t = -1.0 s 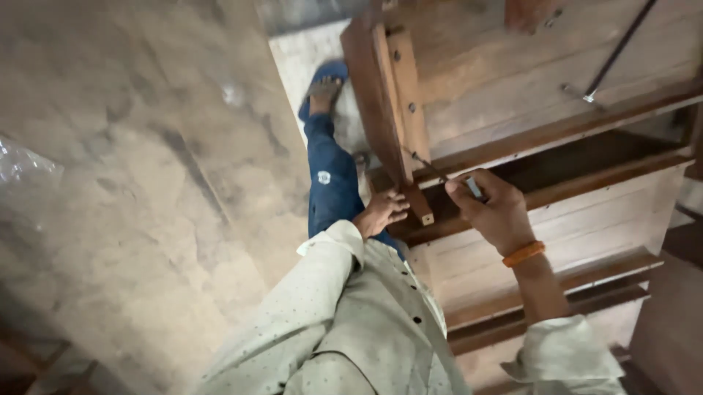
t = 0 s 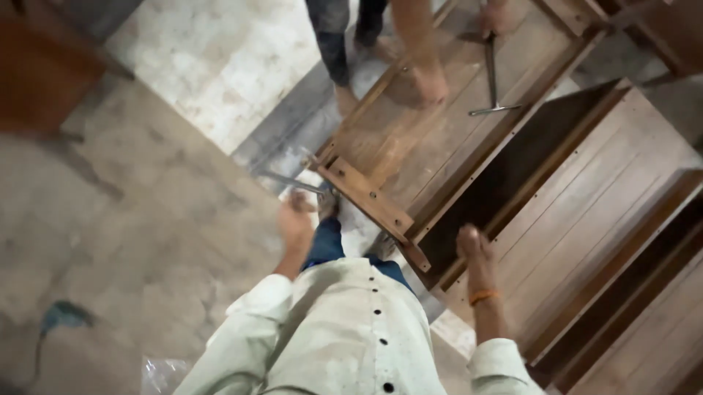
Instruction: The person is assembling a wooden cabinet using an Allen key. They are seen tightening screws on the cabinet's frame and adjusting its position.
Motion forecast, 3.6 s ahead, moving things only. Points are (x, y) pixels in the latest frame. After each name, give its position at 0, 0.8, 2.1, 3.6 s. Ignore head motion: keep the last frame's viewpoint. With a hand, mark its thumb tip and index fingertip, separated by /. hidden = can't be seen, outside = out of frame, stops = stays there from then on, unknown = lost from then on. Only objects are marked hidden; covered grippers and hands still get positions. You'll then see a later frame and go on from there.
wooden cabinet frame: (450, 126) (430, 119) (467, 94) (467, 94)
metal T-handle Allen key: (292, 183) (287, 171) (226, 280) (242, 280)
metal T-handle socket wrench: (491, 77) (491, 77) (491, 77) (253, 241)
left hand: (308, 195)/(310, 194) (303, 153)/(306, 157) (242, 282)/(242, 281) (250, 294)/(247, 286)
right hand: (470, 234)/(462, 229) (432, 250)/(414, 247) (467, 119)/(465, 107) (468, 146)/(434, 133)

